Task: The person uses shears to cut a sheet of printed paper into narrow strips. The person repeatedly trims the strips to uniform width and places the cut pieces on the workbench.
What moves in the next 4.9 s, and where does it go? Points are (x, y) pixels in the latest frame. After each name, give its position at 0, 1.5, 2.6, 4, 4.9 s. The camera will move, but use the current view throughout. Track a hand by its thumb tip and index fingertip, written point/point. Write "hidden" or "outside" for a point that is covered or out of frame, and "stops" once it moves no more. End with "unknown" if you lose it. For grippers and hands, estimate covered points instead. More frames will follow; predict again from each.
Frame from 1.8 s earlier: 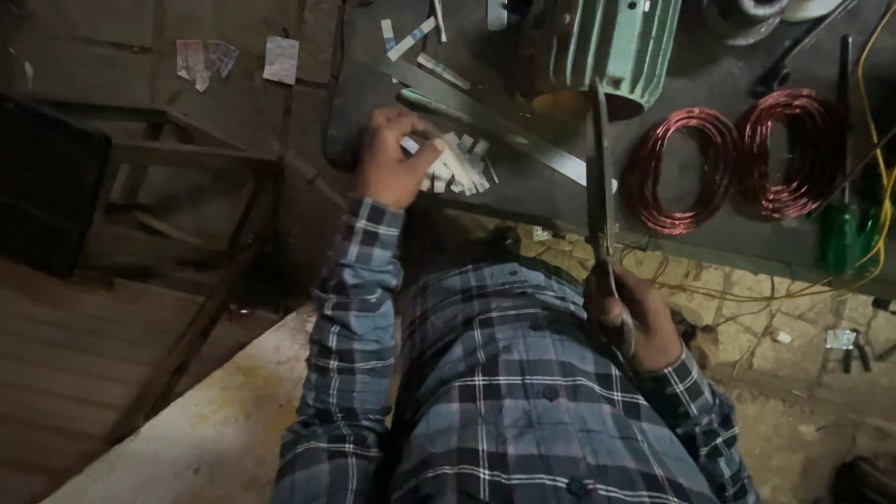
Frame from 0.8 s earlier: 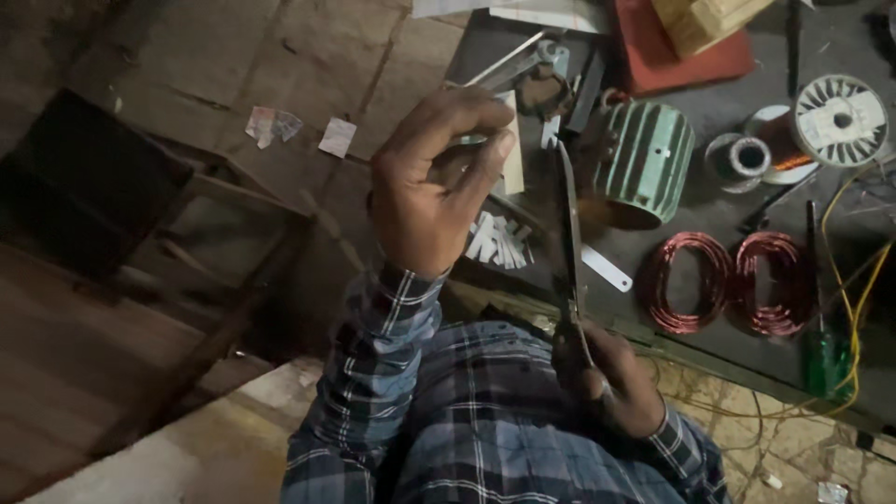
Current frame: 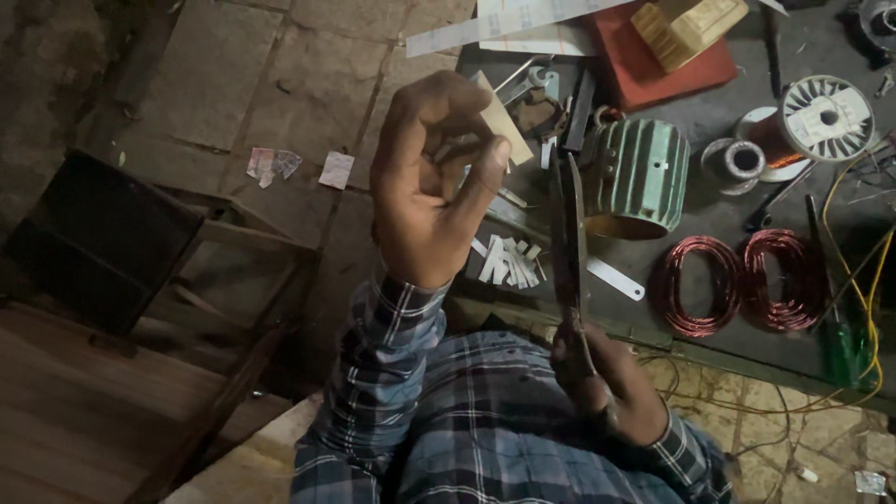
cream paper strip: (503, 120) (528, 134) (540, 141) (539, 145) (554, 170)
left hand: (501, 146)/(473, 104) (529, 175)/(520, 132) (537, 185)/(536, 133) (538, 190)/(534, 139) (551, 212)/(545, 146)
right hand: (596, 387)/(560, 360) (575, 372)/(560, 349) (568, 359)/(564, 353) (566, 365)/(569, 357) (570, 356)/(564, 349)

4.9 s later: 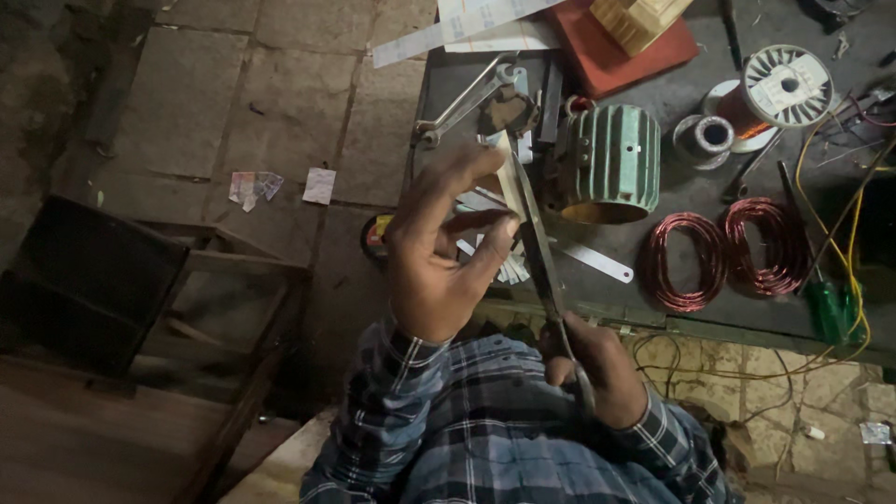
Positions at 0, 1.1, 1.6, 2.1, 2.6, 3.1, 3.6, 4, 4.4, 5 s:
large metal shears: (546, 280) (551, 278) (531, 266) (597, 271) (599, 297) (587, 298) (578, 298) (557, 301) stops
cream paper strip: (508, 176) (524, 195) (493, 203) (455, 248) (478, 259) hidden hidden hidden hidden hidden
cream paper strip: hidden hidden hidden hidden hidden (467, 263) (473, 227) (500, 179) (515, 174) (520, 175)
left hand: (512, 218)/(496, 154) (526, 234)/(509, 166) (500, 237)/(477, 172) (458, 249)/(449, 226) (469, 259)/(460, 238) (471, 276)/(458, 265) (470, 241)/(468, 231) (499, 199)/(492, 173) (518, 210)/(506, 173) (521, 216)/(509, 167)
right hand: (553, 355)/(547, 348) (548, 350)/(549, 338) (536, 345)/(533, 331) (617, 366)/(570, 336) (613, 380)/(576, 357) (602, 380)/(573, 367) (598, 386)/(570, 371) (582, 402)/(551, 366) (578, 403)/(551, 372) (575, 399)/(556, 379)

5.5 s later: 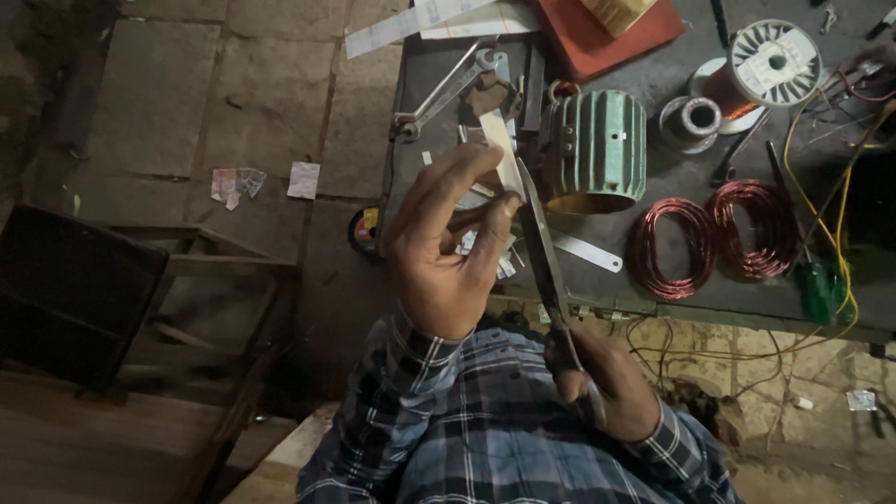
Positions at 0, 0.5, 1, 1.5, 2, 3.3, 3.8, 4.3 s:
large metal shears: (552, 288) (552, 287) (559, 285) (558, 281) (560, 283) (570, 275) (627, 278) (617, 288)
cream paper strip: (503, 157) (503, 159) (525, 177) (533, 184) (535, 193) (519, 210) (460, 246) hidden
left hand: (502, 198)/(491, 147) (508, 200)/(494, 150) (529, 219)/(515, 166) (538, 229)/(523, 169) (542, 233)/(527, 178) (523, 243)/(510, 195) (454, 255)/(437, 222) (465, 261)/(461, 234)
right hand: (552, 365)/(550, 351) (568, 347)/(553, 358) (565, 374)/(557, 351) (567, 378)/(551, 347) (567, 376)/(556, 350) (578, 360)/(558, 339) (630, 367)/(597, 344) (621, 371)/(594, 351)

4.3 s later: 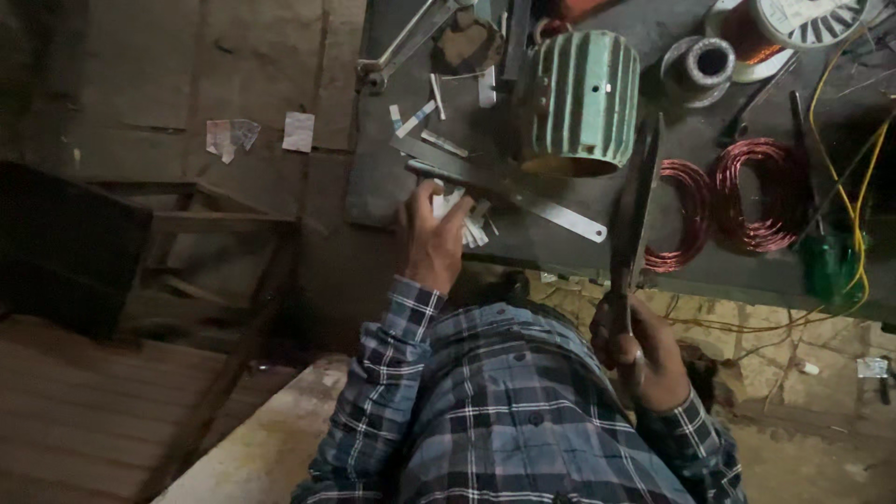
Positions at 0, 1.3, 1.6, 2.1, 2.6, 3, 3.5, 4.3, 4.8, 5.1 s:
large metal shears: (629, 255) (618, 255) (627, 243) (690, 200) (634, 218) (556, 279) (556, 268) stops
paper strip with blue print: hidden (482, 213) (498, 255) (543, 265) (519, 182) (511, 110) (513, 113) (515, 119) (524, 131) (534, 149)
left hand: (465, 221)/(461, 193) (474, 210)/(469, 196) (493, 247)/(488, 243) (512, 237)/(509, 208) (522, 208)/(519, 182) (509, 166)/(507, 119) (511, 171)/(506, 126) (516, 175)/(513, 126) (524, 194)/(518, 132) (537, 207)/(533, 148)
right hand: (627, 346)/(600, 320) (619, 350)/(594, 324) (599, 337)/(590, 302) (561, 293)/(585, 287) (629, 340)/(573, 295) (592, 386)/(549, 347) (574, 376)/(553, 347) (553, 349)/(557, 341) (555, 367)/(553, 340) (558, 367)/(553, 331)

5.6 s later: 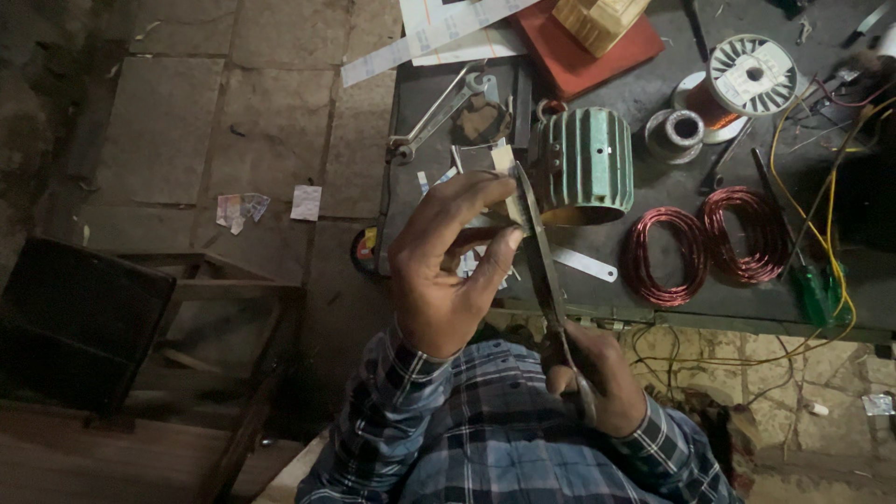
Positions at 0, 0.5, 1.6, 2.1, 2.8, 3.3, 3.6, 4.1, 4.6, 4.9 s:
paper strip with blue print: (510, 188) (524, 208) (529, 229) (515, 228) (530, 254) (524, 253) (506, 240) (520, 252) (524, 263) (525, 264)
left hand: (517, 233)/(506, 182) (528, 248)/(510, 188) (530, 264)/(517, 212) (505, 253)/(502, 207) (529, 273)/(520, 236) (526, 275)/(518, 237) (504, 259)/(494, 224) (515, 273)/(508, 219) (527, 282)/(520, 227) (527, 284)/(518, 229)
right hand: (543, 372)/(544, 347) (561, 384)/(543, 336) (552, 376)/(545, 335) (583, 387)/(544, 363) (564, 380)/(530, 350) (562, 373)/(529, 340) (591, 384)/(537, 351) (578, 392)/(532, 361) (569, 387)/(527, 349) (566, 385)/(529, 349)

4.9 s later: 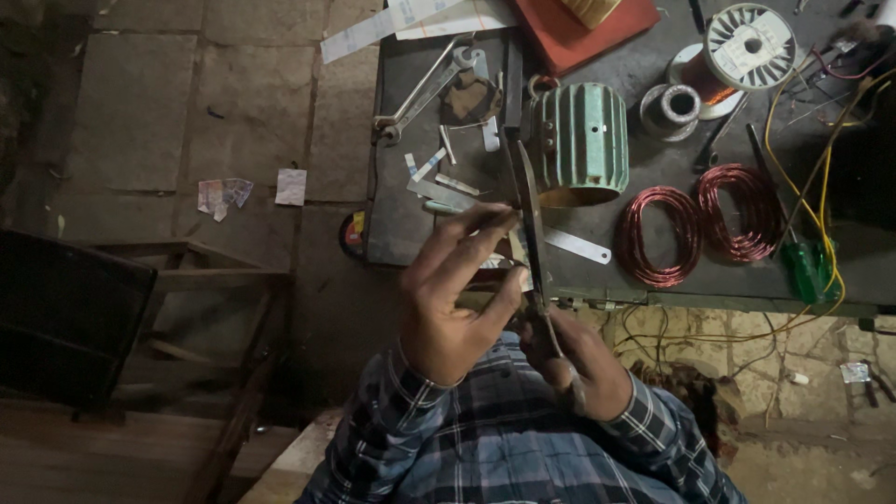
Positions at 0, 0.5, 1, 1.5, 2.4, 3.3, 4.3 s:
large metal shears: (536, 277) (535, 273) (561, 269) (600, 281) (593, 283) (538, 299) (676, 211)
paper strip with blue print: (519, 249) (516, 251) (492, 233) (420, 254) hidden hidden hidden
paper strip with faint print: hidden hidden hidden hidden (449, 247) (490, 173) (523, 309)
left hand: (521, 270)/(512, 213) (521, 267)/(510, 210) (494, 251)/(476, 200) (426, 267)/(408, 238) (455, 256)/(451, 240) (493, 205)/(480, 173) (509, 316)/(536, 284)
right hand: (563, 372)/(524, 334) (562, 361)/(527, 334) (589, 361)/(545, 329) (623, 373)/(574, 348) (611, 375)/(570, 351) (574, 397)/(534, 366) (559, 324)/(577, 299)

